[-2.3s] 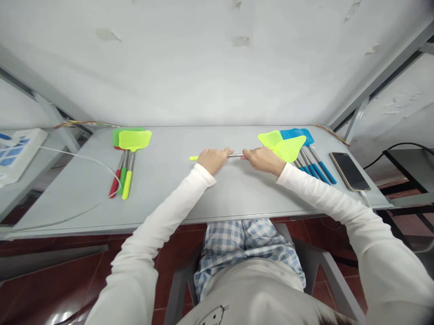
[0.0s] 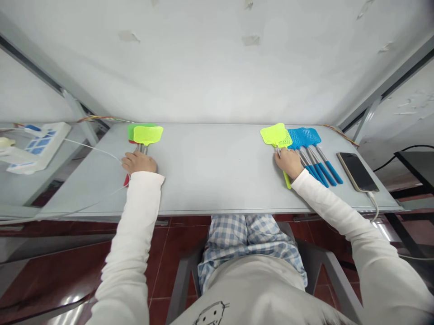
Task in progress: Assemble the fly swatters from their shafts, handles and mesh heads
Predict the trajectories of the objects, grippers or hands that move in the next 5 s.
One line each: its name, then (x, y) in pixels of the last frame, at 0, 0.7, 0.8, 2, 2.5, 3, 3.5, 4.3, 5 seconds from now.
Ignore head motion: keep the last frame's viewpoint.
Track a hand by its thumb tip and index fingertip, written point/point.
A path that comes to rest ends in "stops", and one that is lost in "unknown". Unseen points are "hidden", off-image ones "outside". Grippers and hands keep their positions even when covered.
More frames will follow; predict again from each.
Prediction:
neon yellow fly swatter: (144, 153) (233, 154) (237, 153) (258, 152) (247, 145) (250, 145) (263, 153) (261, 149) (251, 149)
left hand: (159, 156)/(156, 160) (237, 157)/(236, 152) (245, 157)/(241, 154) (248, 156)/(238, 155) (206, 154)/(197, 158) (206, 155)/(199, 157) (238, 158)/(232, 157) (220, 158)/(214, 158) (225, 152)/(219, 154)
right hand: (276, 153)/(282, 155) (252, 158)/(244, 151) (252, 156)/(250, 155) (253, 155)/(258, 152) (283, 145)/(289, 144) (286, 144)/(288, 144) (254, 156)/(259, 154) (270, 147)/(275, 148) (266, 157)/(264, 153)

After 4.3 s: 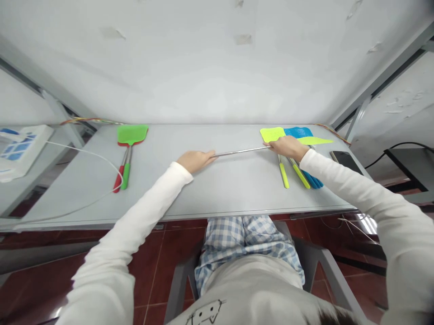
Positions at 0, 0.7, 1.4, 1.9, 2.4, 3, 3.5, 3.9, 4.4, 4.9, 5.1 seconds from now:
neon yellow fly swatter: (256, 149) (247, 149) (245, 156) (237, 141) (257, 154) (278, 155) (282, 156) stops
green fly swatter: (129, 157) (129, 157) (129, 157) (129, 157) (129, 157) (148, 156) (230, 153) (239, 147) (233, 136) (248, 148) (250, 144)
left hand: (215, 159)/(209, 159) (220, 153)/(214, 154) (233, 159)/(228, 158) (238, 155)/(238, 157) (174, 159)/(169, 153) (149, 161)/(143, 159) (222, 159)/(223, 153) (242, 150)/(239, 151) (219, 140)/(218, 144) (236, 149)/(233, 150) (217, 148)/(216, 148)
right hand: (265, 146)/(271, 147) (262, 157)/(260, 153) (249, 156)/(256, 156) (242, 144)/(244, 150) (255, 153)/(258, 158) (275, 151)/(278, 148) (242, 153)/(237, 150) (247, 148)/(241, 148) (264, 133)/(258, 133) (241, 150)/(244, 150) (253, 145)/(255, 146)

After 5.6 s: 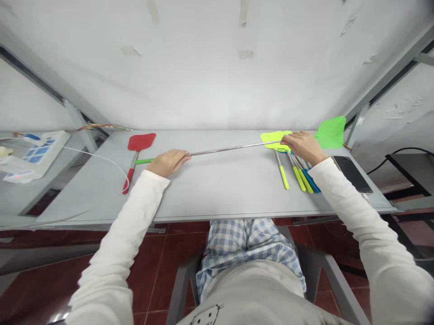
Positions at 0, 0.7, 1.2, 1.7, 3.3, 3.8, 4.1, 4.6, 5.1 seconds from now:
green fly swatter: (241, 147) (254, 152) (249, 157) (245, 161) (273, 160) stops
red fly swatter: (134, 161) (134, 161) (134, 161) (134, 161) (137, 160) (228, 159) (234, 160) (248, 152) (241, 151)
left hand: (189, 157)/(187, 157) (199, 161)/(195, 163) (230, 162)/(223, 161) (224, 166)/(216, 165) (147, 160)/(141, 171) (223, 163)/(222, 154) (234, 163)/(233, 160) (225, 158)/(225, 167) (218, 158)/(220, 159)
right hand: (282, 141)/(284, 143) (283, 152)/(276, 152) (251, 160)/(253, 157) (255, 161)/(264, 163) (272, 155)/(275, 152) (238, 161)/(231, 154) (245, 159)/(246, 157) (268, 148)/(264, 145) (265, 148)/(267, 149)

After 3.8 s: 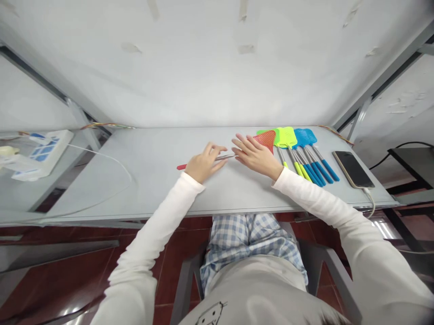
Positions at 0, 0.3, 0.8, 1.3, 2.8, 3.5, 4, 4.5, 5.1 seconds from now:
red fly swatter: (229, 156) (236, 157) (250, 148) (242, 147) (250, 152) (259, 150) (248, 148) (250, 157) (248, 155)
left hand: (225, 160)/(223, 151) (235, 159)/(235, 157) (227, 155)/(227, 163) (220, 155)/(222, 156) (229, 159)/(223, 161) (214, 159)/(208, 161) (215, 153)/(210, 155) (229, 159)/(225, 160) (228, 157)/(224, 158)
right hand: (239, 158)/(232, 151) (247, 156)/(248, 154) (269, 144)/(266, 141) (267, 144)/(269, 145) (278, 147)/(280, 149) (269, 153)/(276, 149) (266, 149)/(273, 148) (247, 161)/(254, 156) (252, 158)/(263, 156)

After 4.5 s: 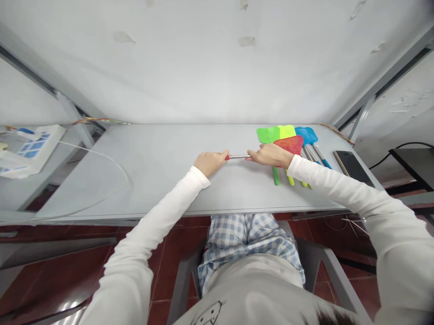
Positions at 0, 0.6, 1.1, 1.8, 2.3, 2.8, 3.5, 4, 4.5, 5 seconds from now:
red fly swatter: (250, 156) (247, 154) (248, 157) (246, 149) (250, 146) (247, 147) (249, 146) (260, 144) (257, 153) (250, 154)
left hand: (228, 158)/(224, 158) (227, 156)/(223, 157) (230, 158)/(225, 158) (239, 154)/(238, 149) (224, 153)/(221, 158) (227, 155)/(226, 154) (203, 152)/(192, 158) (192, 155)/(188, 156) (233, 159)/(228, 156) (224, 159)/(217, 158)
right hand: (246, 160)/(254, 154) (252, 156)/(263, 155) (251, 154)/(261, 157) (251, 149)/(252, 149) (271, 142)/(266, 139) (258, 145)/(256, 146) (295, 144)/(291, 146) (303, 140)/(298, 142) (257, 155)/(251, 155) (265, 153)/(274, 150)

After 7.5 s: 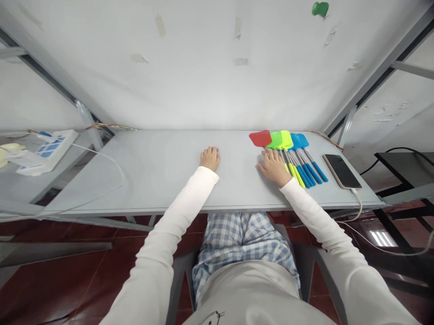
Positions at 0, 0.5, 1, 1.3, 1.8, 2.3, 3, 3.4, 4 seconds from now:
neon yellow fly swatter: (287, 161) (284, 160) (251, 164) (228, 166) (198, 166) (191, 160) (168, 158) stops
neon yellow fly swatter: (283, 161) (280, 160) (247, 164) (224, 166) (194, 166) (186, 160) (163, 157) stops
green fly swatter: (277, 160) (277, 159) (244, 163) (220, 166) (186, 164) (180, 160) (156, 157) stops
red fly swatter: (268, 156) (268, 157) (235, 161) (211, 164) (175, 163) (169, 161) (149, 161) stops
neon yellow fly swatter: (291, 162) (289, 161) (255, 164) (231, 166) (202, 166) (195, 162) (171, 159) stops
blue fly swatter: (311, 158) (308, 158) (270, 160) (243, 161) (215, 161) (214, 157) (197, 151) (229, 160) (252, 167)
bunch of blue fly swatters: (300, 161) (299, 160) (263, 163) (237, 164) (209, 163) (205, 160) (182, 157) stops
left hand: (218, 155)/(218, 151) (221, 160)/(224, 156) (224, 162)/(227, 155) (224, 166)/(221, 156) (202, 163)/(200, 155) (216, 168)/(211, 156) (197, 162)/(195, 155) (216, 160)/(218, 157) (243, 163)/(242, 162)
right hand: (259, 163)/(264, 151) (301, 153)/(313, 155) unknown

